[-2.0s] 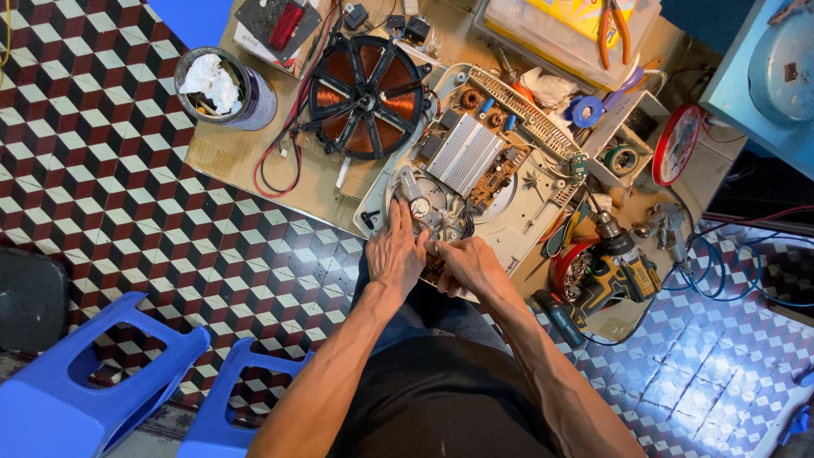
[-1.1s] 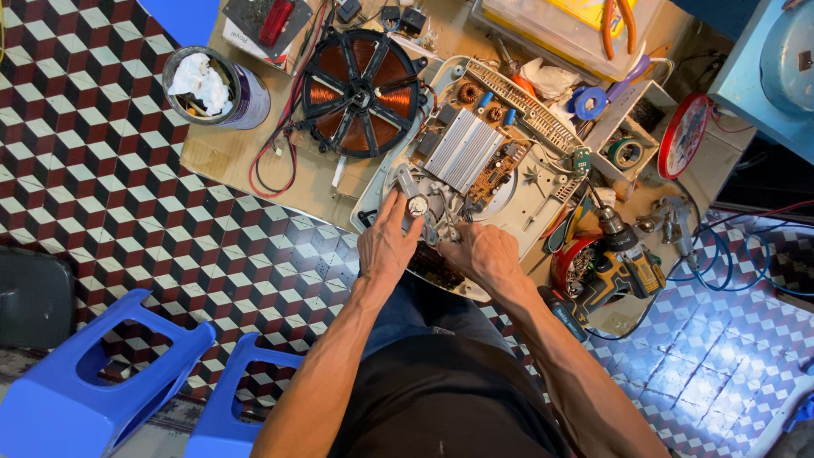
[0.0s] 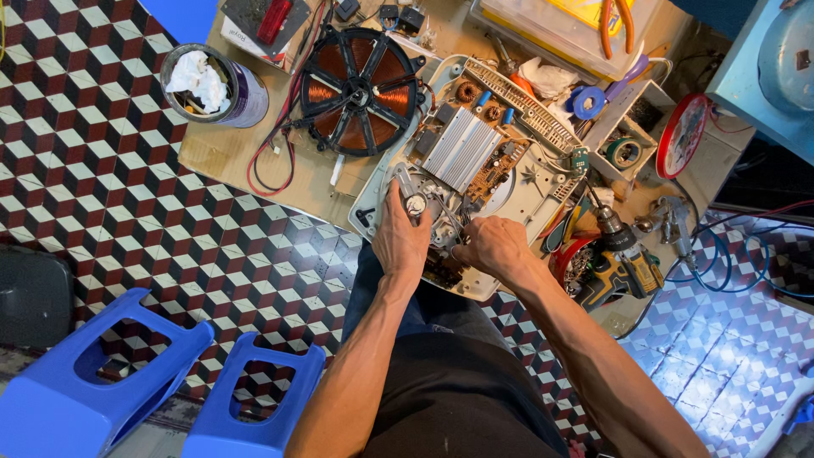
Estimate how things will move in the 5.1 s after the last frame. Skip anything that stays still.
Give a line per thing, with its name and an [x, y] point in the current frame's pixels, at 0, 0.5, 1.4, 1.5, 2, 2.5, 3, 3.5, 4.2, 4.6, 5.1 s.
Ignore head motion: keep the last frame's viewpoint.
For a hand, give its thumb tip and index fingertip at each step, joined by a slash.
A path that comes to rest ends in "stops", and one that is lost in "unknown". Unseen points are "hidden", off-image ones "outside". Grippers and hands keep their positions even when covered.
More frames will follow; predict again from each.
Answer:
metal tweezers: [463, 229] [452, 241] [460, 238] [460, 236] [460, 226] [456, 233] [454, 234] [447, 229] [449, 231] [462, 236] [458, 241]
left hand: [430, 208]/[390, 179] [428, 209]/[395, 191] [429, 205]/[401, 202] stops
right hand: [455, 251]/[479, 251] [448, 261]/[463, 258] [461, 261]/[469, 230] [461, 257]/[467, 237] [465, 252]/[475, 228] [457, 256]/[465, 230] [454, 259]/[467, 244] [446, 252]/[455, 229] [453, 255]/[463, 240] [462, 251]/[485, 256] [452, 262]/[480, 272]

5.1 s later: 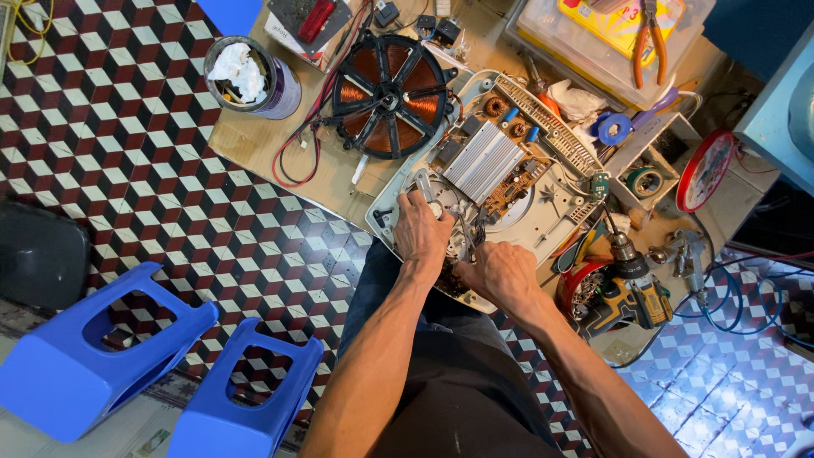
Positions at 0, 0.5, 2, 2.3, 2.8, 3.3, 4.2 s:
left hand: [444, 211]/[419, 201] [443, 211]/[419, 201] [446, 216]/[413, 182] stops
right hand: [461, 262]/[489, 275] [459, 253]/[483, 268] [472, 263]/[486, 242] [472, 257]/[485, 246] [466, 248]/[478, 238] [471, 251]/[489, 254] [459, 252]/[476, 256]

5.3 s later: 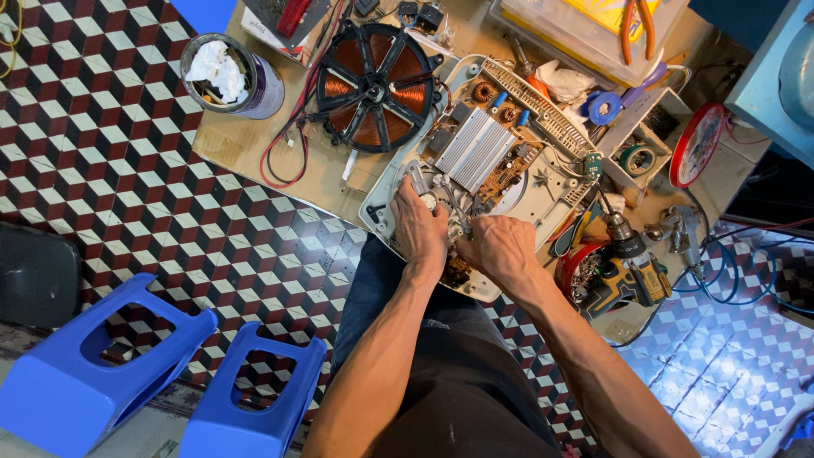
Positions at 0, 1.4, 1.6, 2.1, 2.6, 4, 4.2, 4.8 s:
left hand: [440, 205]/[404, 177] [438, 198]/[411, 187] [441, 201]/[414, 188] stops
right hand: [463, 236]/[485, 250] [462, 251]/[471, 241] [458, 241]/[471, 229] [460, 246]/[471, 241] [457, 249]/[466, 230] [468, 245]/[487, 256] [468, 247]/[484, 243] [461, 246]/[469, 238]

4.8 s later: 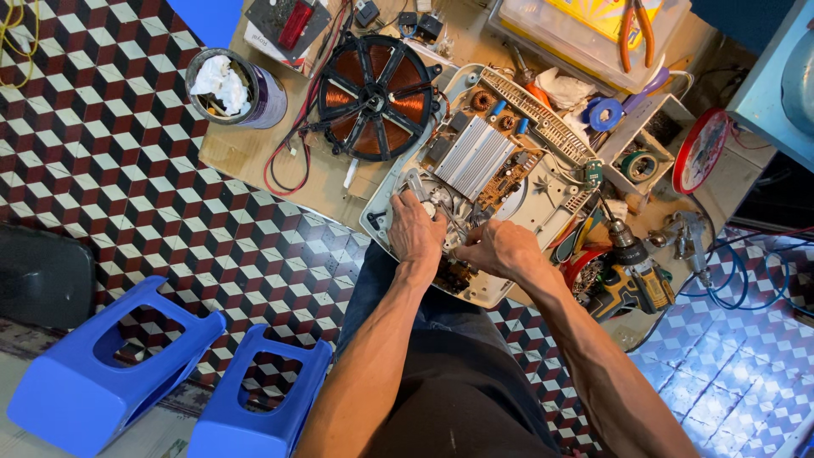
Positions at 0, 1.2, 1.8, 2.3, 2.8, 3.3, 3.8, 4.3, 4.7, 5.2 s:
metal tweezers: [458, 225] [465, 241] [458, 236] [454, 237] [465, 247] [455, 244] [458, 242] [458, 258] [461, 249] [459, 244]
right hand: [460, 254]/[469, 246] [464, 263]/[472, 232] [462, 257]/[465, 232] [457, 258]/[464, 237] [466, 264]/[476, 266] [450, 262]/[460, 266] [453, 257]/[463, 252] [458, 275]/[466, 273] [462, 272]/[470, 261] [456, 262]/[470, 255]

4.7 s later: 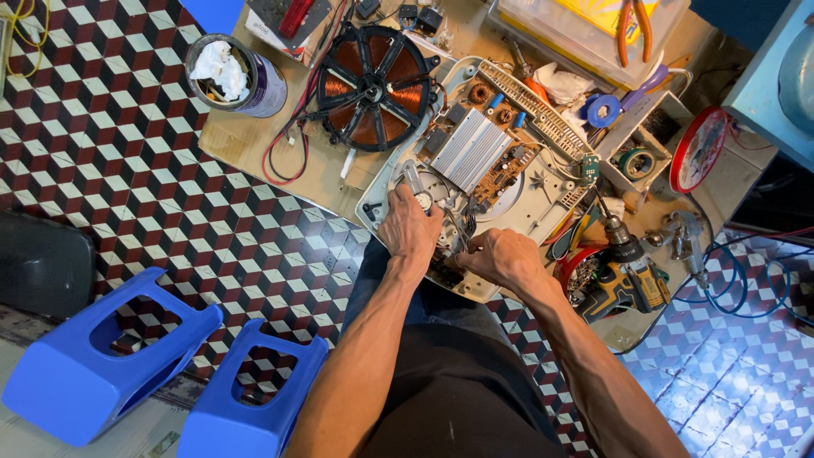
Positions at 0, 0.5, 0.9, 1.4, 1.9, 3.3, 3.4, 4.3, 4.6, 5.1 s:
metal tweezers: [463, 239] [461, 232] [470, 234] [461, 230] [463, 232] [460, 242] [461, 242] [449, 232] [445, 235] [440, 208]
left hand: [436, 204]/[407, 195] [436, 205]/[410, 195] [438, 205]/[404, 177] [439, 206]/[414, 195] [436, 208]/[411, 192] [436, 206]/[412, 194] [436, 206]/[412, 193] [437, 207]/[413, 190] [437, 204]/[413, 189] [431, 209]/[401, 191]
right hand: [464, 261]/[472, 251] [457, 251]/[472, 244] [467, 255]/[485, 258] [456, 245]/[466, 239] [452, 251]/[465, 251] [451, 260]/[462, 252] [452, 265]/[464, 259] [447, 251]/[460, 249] [443, 246]/[460, 257] [430, 222]/[444, 232]

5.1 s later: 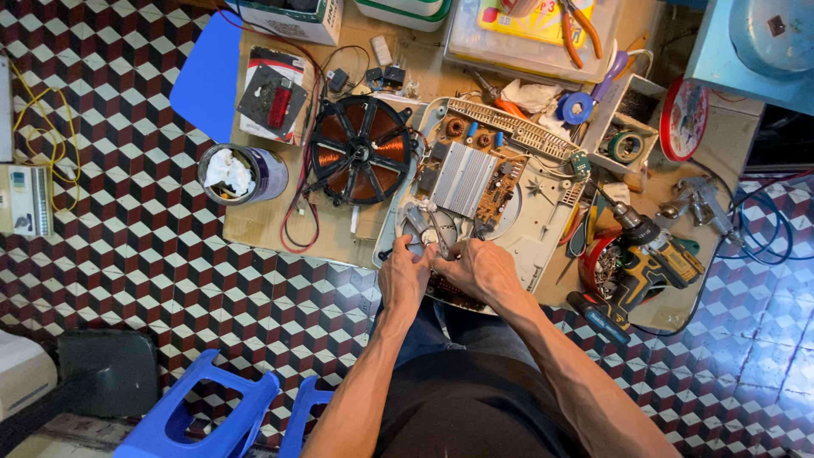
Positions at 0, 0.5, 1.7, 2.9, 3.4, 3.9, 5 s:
metal tweezers: [443, 244] [409, 208] [382, 221] [376, 257] [372, 274] [376, 240] [415, 285]
left hand: [436, 247]/[405, 237] [375, 268]/[370, 249] [367, 274]/[372, 265] [364, 272]/[377, 238] [360, 268]/[374, 236] [358, 274]/[376, 240] [362, 268]/[374, 235]
right hand: [436, 261]/[453, 264] [407, 199]/[400, 226] [369, 233]/[364, 255] [365, 281]/[366, 294] [366, 285]/[371, 303] [360, 252]/[361, 259] [393, 305]/[416, 329]

